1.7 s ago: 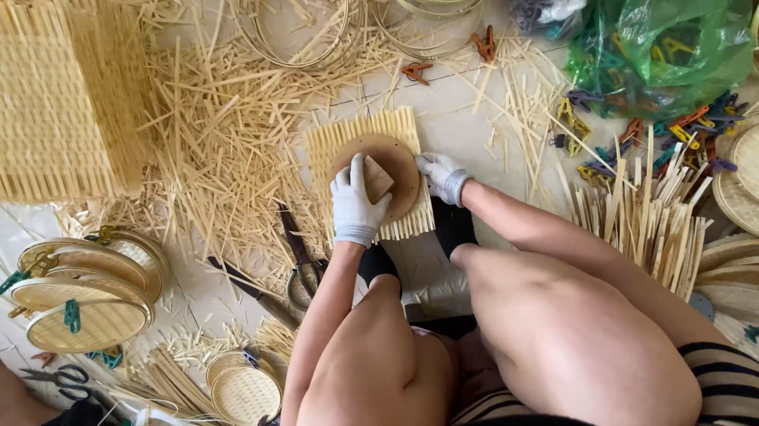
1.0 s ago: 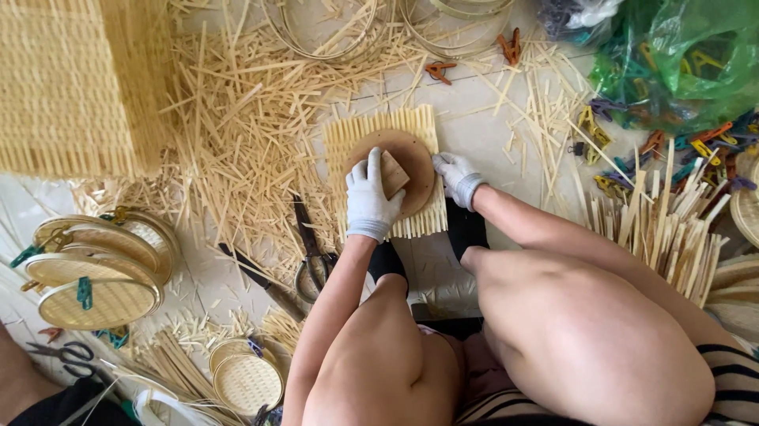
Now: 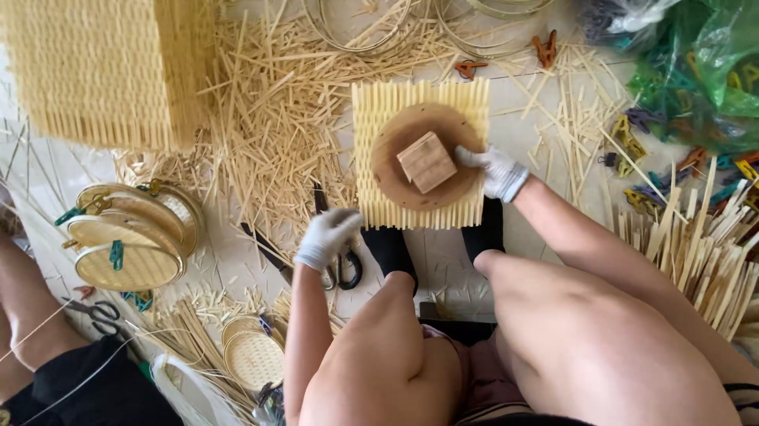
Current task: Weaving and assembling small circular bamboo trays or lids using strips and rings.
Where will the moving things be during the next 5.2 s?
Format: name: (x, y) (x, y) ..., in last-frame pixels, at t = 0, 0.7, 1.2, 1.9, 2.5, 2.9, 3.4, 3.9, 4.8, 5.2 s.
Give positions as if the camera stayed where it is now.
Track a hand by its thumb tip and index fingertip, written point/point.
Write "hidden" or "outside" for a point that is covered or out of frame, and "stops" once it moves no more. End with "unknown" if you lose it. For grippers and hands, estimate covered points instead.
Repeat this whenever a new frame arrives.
woven bamboo mat: (420, 154) (447, 128) (435, 133) (427, 150) (444, 150) (427, 191) (428, 175) (443, 170) (428, 158) (428, 151)
round wooden mold with block handle: (426, 157) (450, 135) (439, 140) (434, 154) (435, 162) hidden hidden hidden hidden hidden
large black scissors: (333, 248) (333, 248) (333, 248) (333, 248) (333, 248) (333, 248) (284, 223) (293, 218) stops
small bunch of bamboo strips: hidden (310, 141) (347, 152) (204, 244) (304, 340) (306, 340) hidden hidden hidden hidden
left hand: (354, 211)/(350, 205) (348, 215)/(349, 221) (377, 209)/(376, 210) (256, 278)/(255, 283) (332, 343)/(306, 339) (361, 265)/(362, 237) (320, 220)/(304, 195) (427, 199)/(440, 178) (411, 212)/(432, 169) (445, 210)/(434, 162)
right hand: (461, 149)/(446, 137) (489, 132)/(474, 106) (477, 134)/(460, 114) (467, 146)/(453, 125) (470, 173)/(465, 150) (465, 186)/(428, 178) (454, 185)/(426, 187) (477, 182)/(447, 190) (465, 208)/(446, 164) (452, 221)/(444, 160)

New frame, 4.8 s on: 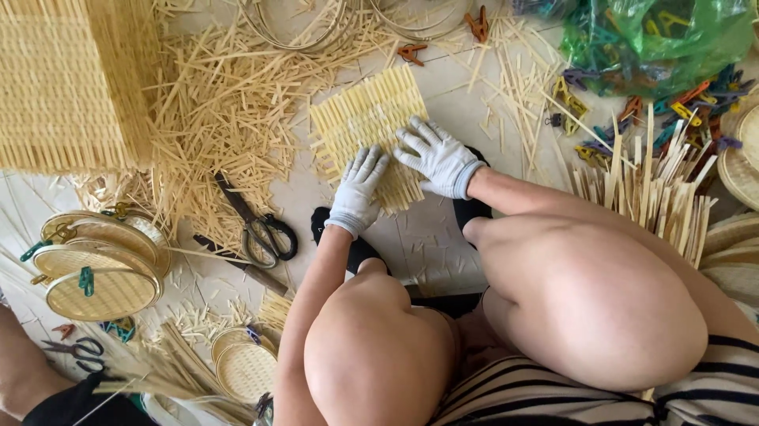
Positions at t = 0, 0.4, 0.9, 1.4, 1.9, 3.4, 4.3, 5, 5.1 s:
thin bamboo ring: hidden hidden hidden hidden hidden outside outside (368, 150) (370, 149)
left hand: (374, 200)/(385, 154) (403, 190)/(384, 147) (388, 193)/(386, 161) (409, 196)/(388, 155) (398, 190)/(387, 149) (358, 160)/(331, 154) (312, 75)/(320, 70) (320, 169)/(302, 156) (323, 167)/(309, 154)
right hand: (424, 188)/(398, 148) (413, 201)/(395, 145) (404, 177)/(393, 160) (347, 143)/(347, 117) (394, 128)/(399, 109) (404, 144)/(406, 137) (418, 86)/(415, 68) (412, 127)/(399, 118) (410, 125)/(401, 113)

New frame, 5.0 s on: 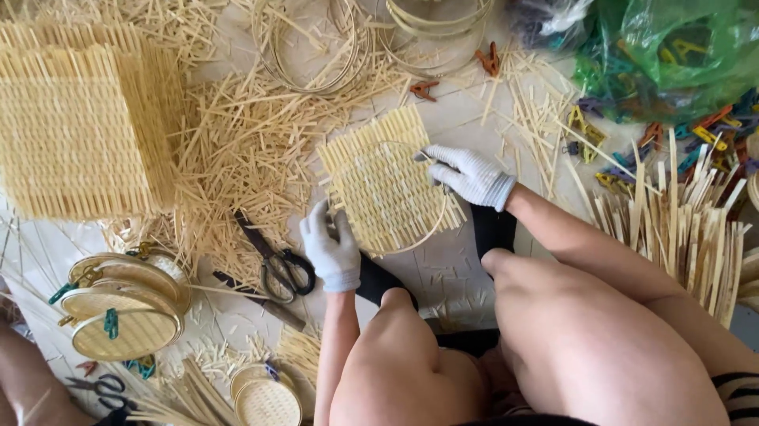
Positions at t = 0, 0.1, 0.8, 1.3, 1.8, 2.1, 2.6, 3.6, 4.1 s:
woven bamboo mat: (389, 182) (389, 182) (384, 180) (388, 185) (395, 188) (404, 210) (403, 212) (413, 212) (410, 215)
thin bamboo ring: (389, 196) (390, 195) (385, 187) (389, 188) (395, 192) (407, 216) (404, 217) (413, 215) (410, 216)
left hand: (340, 213)/(322, 201) (343, 211)/(329, 199) (342, 203)/(332, 191) (345, 201)/(331, 186) (353, 207)/(340, 191) (364, 230)/(354, 211) (364, 230)/(356, 213) (376, 184)/(382, 169) (373, 187)/(373, 180)
right hand: (432, 169)/(418, 159) (429, 167)/(420, 154) (420, 160)/(419, 149) (420, 165)/(418, 151) (424, 167)/(423, 156) (438, 193)/(438, 181) (443, 192)/(440, 181) (412, 166)/(410, 160) (412, 170)/(401, 166)

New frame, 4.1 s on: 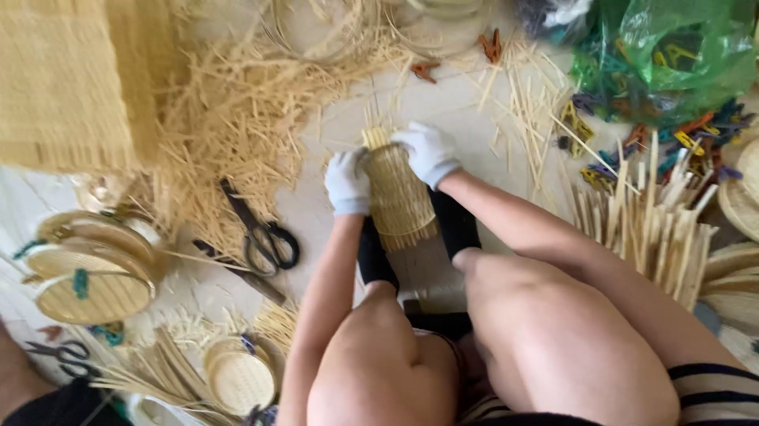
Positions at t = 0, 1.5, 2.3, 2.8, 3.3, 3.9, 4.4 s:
woven bamboo mat: (398, 189) (394, 199) (402, 213) (402, 195) (413, 199) stops
thin bamboo ring: (398, 191) (393, 197) (401, 199) (406, 191) (416, 204) stops
left hand: (364, 161)/(364, 153) (351, 175)/(351, 174) (415, 234)/(425, 243) (385, 219)/(387, 230) (384, 178)/(382, 175) (382, 170)/(392, 152) (386, 160)/(386, 152)
right hand: (404, 146)/(392, 141) (364, 150)/(371, 151) (336, 202)/(361, 196) (371, 134)/(390, 152) (456, 186)/(459, 180) (417, 155)/(405, 149) (394, 147)/(405, 149)

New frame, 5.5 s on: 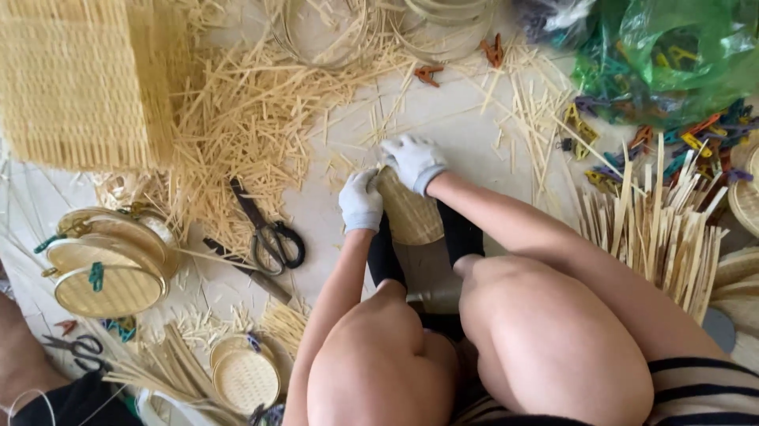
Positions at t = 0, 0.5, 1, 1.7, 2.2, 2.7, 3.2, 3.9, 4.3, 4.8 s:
woven bamboo mat: (410, 206) (411, 205) (411, 205) (413, 198) (406, 188) (376, 174) (413, 166) (407, 168) (406, 184) (406, 166)
round wooden mold with block handle: hidden hidden hidden hidden hidden hidden (412, 144) (410, 150) (410, 162) (406, 161)
thin bamboo ring: (410, 204) (411, 204) (411, 204) (413, 198) (406, 188) (376, 174) (417, 167) (409, 170) (408, 184) (406, 166)
left hand: (374, 177)/(375, 168) (376, 175)/(373, 176) (373, 185)/(371, 190) (370, 192)/(375, 193) (357, 182)/(362, 187) (316, 173)/(319, 168) (364, 195)/(355, 180) (385, 183)/(385, 172) (384, 208)/(376, 194) (335, 213)/(339, 193)
right hand: (386, 158)/(387, 148) (381, 156)/(395, 163) (386, 155)/(399, 163) (440, 160)/(442, 158) (436, 147)/(435, 144) (431, 156)/(431, 130) (430, 164)/(436, 131) (429, 173)/(435, 149) (425, 187)/(436, 155) (453, 178)/(435, 162)

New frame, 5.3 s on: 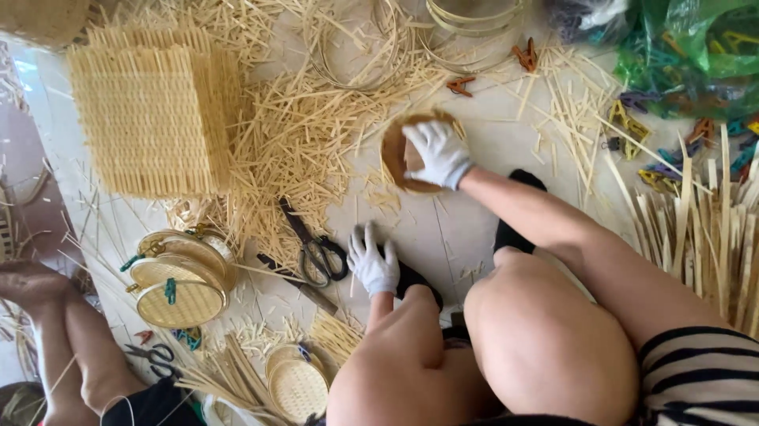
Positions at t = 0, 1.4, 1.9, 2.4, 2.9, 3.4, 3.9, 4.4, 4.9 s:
woven bamboo mat: (415, 154) (416, 185) (414, 194) (388, 186) (386, 197) (386, 201) (393, 197) (393, 195) (392, 189)
round wooden mold with block handle: (417, 151) (418, 179) (413, 186) (381, 171) (371, 188) (371, 194) (375, 200) (376, 192) (376, 181)
thin bamboo ring: (420, 155) (417, 185) (414, 194) (391, 187) (388, 200) (388, 202) (398, 199) (399, 199) (398, 193)
large black scissors: (310, 243) (310, 243) (310, 243) (295, 262) (352, 276) (382, 247) (384, 247) (382, 243) (384, 237)
left hand: (392, 242)/(369, 224) (354, 234)/(341, 238) (339, 294)/(332, 290) (313, 282)/(292, 282) (368, 298)/(360, 295) (379, 268)/(373, 261) (381, 272)/(378, 261) (380, 265)/(375, 258) (385, 262)/(379, 252)
right hand: (406, 178)/(406, 128) (436, 204)/(428, 181) (455, 192)/(449, 190) (410, 182)/(396, 155) (398, 191)/(373, 182) (404, 190)/(372, 188) (402, 210)/(384, 167) (405, 210)/(382, 169) (397, 204)/(375, 139)

